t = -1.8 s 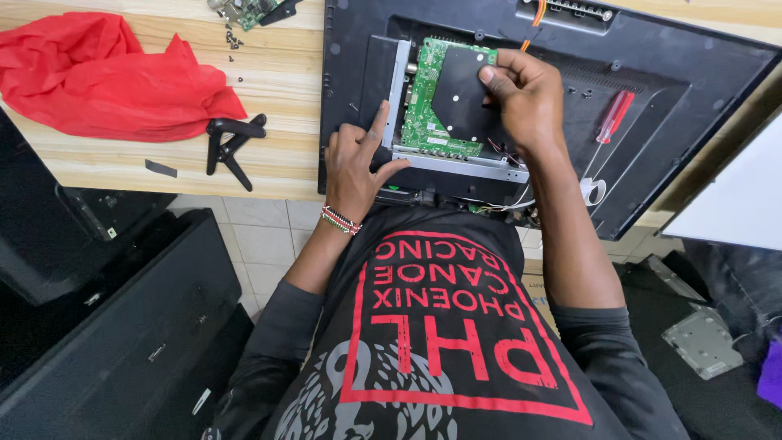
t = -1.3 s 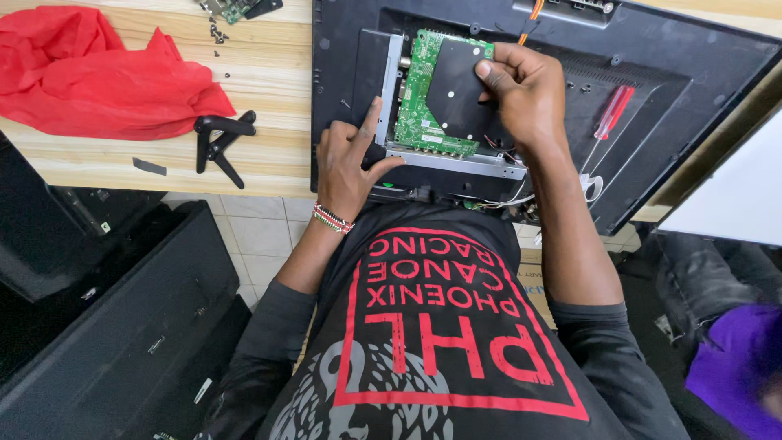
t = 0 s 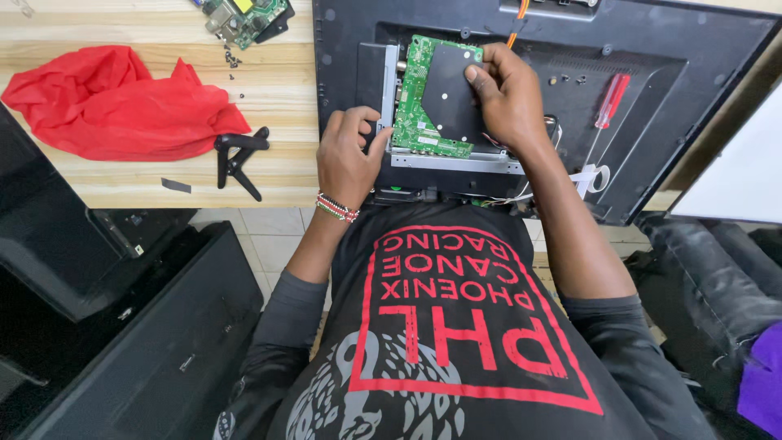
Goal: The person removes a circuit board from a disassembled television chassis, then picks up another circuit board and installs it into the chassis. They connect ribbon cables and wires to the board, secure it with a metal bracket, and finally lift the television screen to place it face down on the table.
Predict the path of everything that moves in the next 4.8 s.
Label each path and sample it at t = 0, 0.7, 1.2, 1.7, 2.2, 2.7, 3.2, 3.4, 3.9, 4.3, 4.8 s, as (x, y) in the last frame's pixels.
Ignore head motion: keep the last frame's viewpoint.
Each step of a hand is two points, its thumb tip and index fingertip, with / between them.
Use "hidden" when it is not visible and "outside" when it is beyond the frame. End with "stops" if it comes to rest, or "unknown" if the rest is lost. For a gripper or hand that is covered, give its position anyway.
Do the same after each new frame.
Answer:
green circuit board with black heatsink: (437, 97) (459, 97) (463, 111) (458, 116) (459, 118) (440, 104) (437, 102) (437, 103) (436, 100) stops
short metal side bracket: (389, 95) (391, 96) (389, 87) (405, 91) (411, 99) (396, 89) (397, 91) stops
left hand: (388, 130)/(376, 115) (383, 126)/(383, 116) (380, 123)/(382, 107) (393, 125)/(401, 96) (397, 129)/(407, 101) (387, 117)/(387, 79) (385, 119)/(388, 84) (383, 119)/(387, 83) (385, 122)/(384, 91) stops
right hand: (471, 70)/(472, 74) (501, 65)/(494, 63) (506, 78)/(499, 82) (502, 76)/(491, 76) (501, 78)/(490, 76) (475, 64)/(479, 81) (471, 62)/(473, 80) (470, 62)/(476, 81) (471, 66)/(483, 88) (471, 64)/(472, 81) (467, 67)/(459, 74)

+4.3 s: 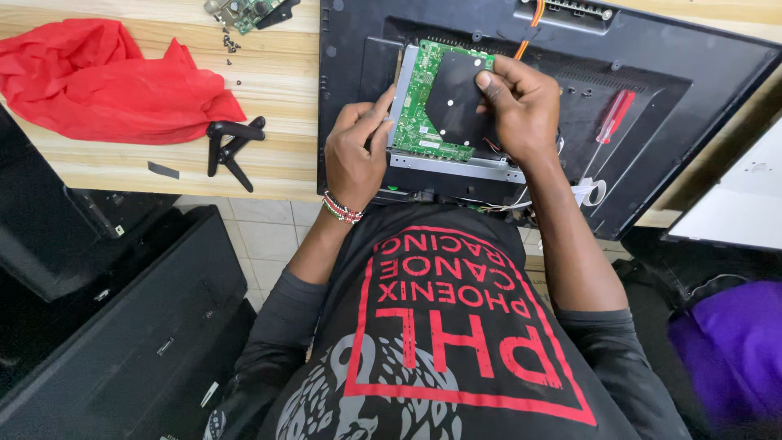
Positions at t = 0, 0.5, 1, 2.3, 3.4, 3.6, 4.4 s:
green circuit board with black heatsink: (444, 100) (440, 103) (438, 103) (439, 103) (438, 104) (440, 106) (446, 126)
short metal side bracket: (402, 95) (399, 98) (391, 100) (395, 93) (397, 98) (397, 101) (393, 124)
left hand: (385, 122)/(389, 92) (386, 125)/(389, 96) (383, 125)/(385, 103) (389, 100)/(386, 51) (388, 116)/(391, 98) (390, 118)/(387, 104) (397, 112)/(388, 104)
right hand: (480, 73)/(479, 90) (475, 75)/(466, 81) (473, 75)/(464, 81) (470, 81)/(476, 75) (457, 79)/(496, 100) (458, 80)/(497, 98) (465, 113)/(485, 93)

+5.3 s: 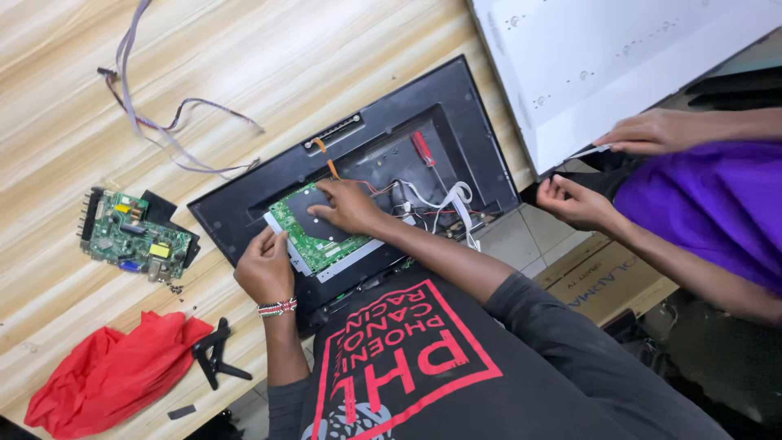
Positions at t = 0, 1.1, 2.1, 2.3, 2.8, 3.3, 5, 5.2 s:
green circuit board with black heatsink: (318, 227) (320, 225) (319, 226) (319, 228) (312, 238) (312, 240) (341, 236) (340, 233)
short metal side bracket: (286, 242) (285, 239) (287, 245) (288, 249) (290, 251) (292, 252) (313, 254) (309, 254)
left hand: (285, 234)/(270, 227) (307, 264)/(281, 248) (309, 273)/(292, 270) (308, 279)/(293, 273) (341, 291)/(291, 270) (340, 292)/(294, 274) (319, 269)/(314, 271) (318, 276)/(313, 278)
right hand: (310, 212)/(315, 193) (336, 221)/(336, 206) (343, 224)/(342, 217) (345, 226)/(342, 219) (311, 228)/(288, 204) (308, 229)/(290, 210) (344, 230)/(330, 208) (343, 214)/(347, 212)

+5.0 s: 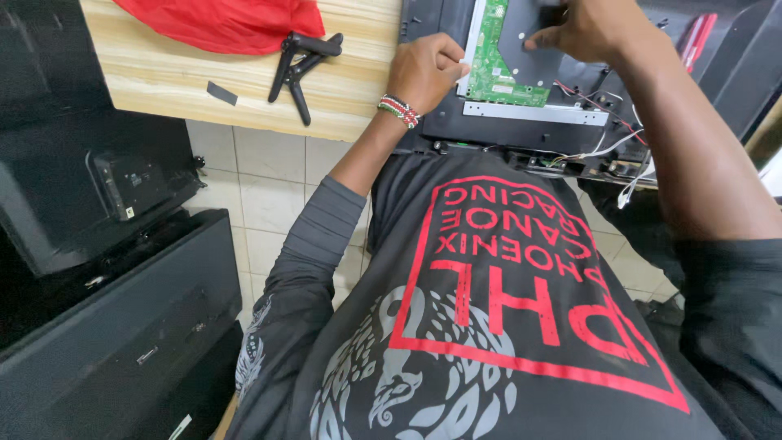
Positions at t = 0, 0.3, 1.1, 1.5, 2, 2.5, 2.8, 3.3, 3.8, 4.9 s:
green circuit board with black heatsink: (513, 51) (515, 47) (518, 7) stops
short metal side bracket: (472, 44) (474, 38) (468, 15) (466, 1) stops
long metal bracket: (534, 114) (534, 114) (542, 94) (534, 91) (535, 87) (534, 94) (540, 92) (554, 90) (555, 89) (538, 83)
left hand: (465, 67)/(459, 65) (461, 74)/(457, 71) (462, 58)/(457, 50) (474, 109)/(451, 30) (473, 90)/(448, 51) (468, 95)/(454, 92) (476, 90)/(460, 90) (477, 85)/(460, 81) (477, 86)/(459, 82) (464, 82)/(450, 83)
right hand: (529, 45)/(538, 0) (545, 24)/(550, 25) (492, 100)/(502, 91) (578, 106)/(597, 75) (591, 99)/(597, 83) (588, 109)/(593, 91) (597, 109)/(603, 90) (604, 113)/(640, 105) (605, 107)/(638, 98) (579, 103)/(634, 98)

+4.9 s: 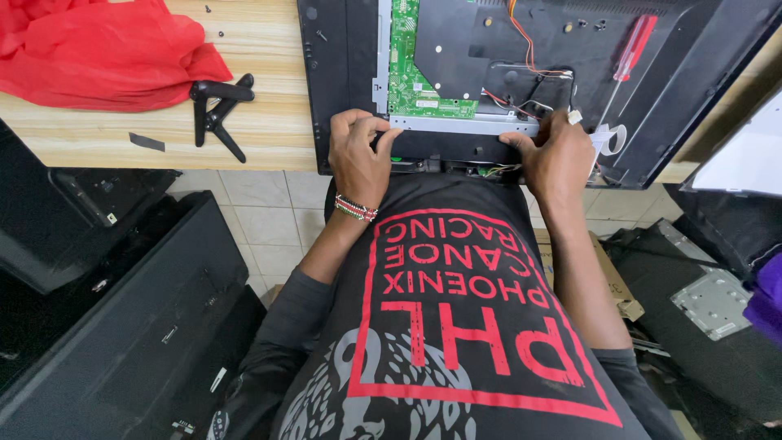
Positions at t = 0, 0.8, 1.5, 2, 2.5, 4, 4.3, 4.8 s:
left hand: (397, 126)/(384, 128) (411, 130)/(305, 53) (424, 136)/(312, 56) (424, 129)/(314, 56) (426, 122)/(308, 52) (434, 142)/(390, 20) (430, 147)/(403, 18) (431, 146)/(401, 16)
right hand: (500, 140)/(543, 136) (499, 138)/(541, 145) (503, 141)/(545, 147) (518, 134)/(554, 154) (509, 126)/(549, 146) (419, 81)/outside (415, 80)/outside (424, 81)/outside

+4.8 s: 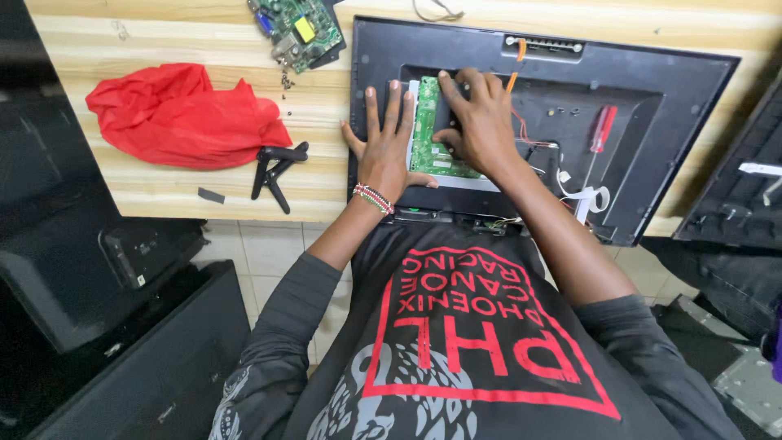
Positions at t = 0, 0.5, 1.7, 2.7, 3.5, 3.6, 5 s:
left hand: (440, 191)/(411, 95) (436, 192)/(414, 98) (434, 202)/(405, 110) outside outside outside outside
right hand: (430, 139)/(443, 73) outside outside outside outside outside outside

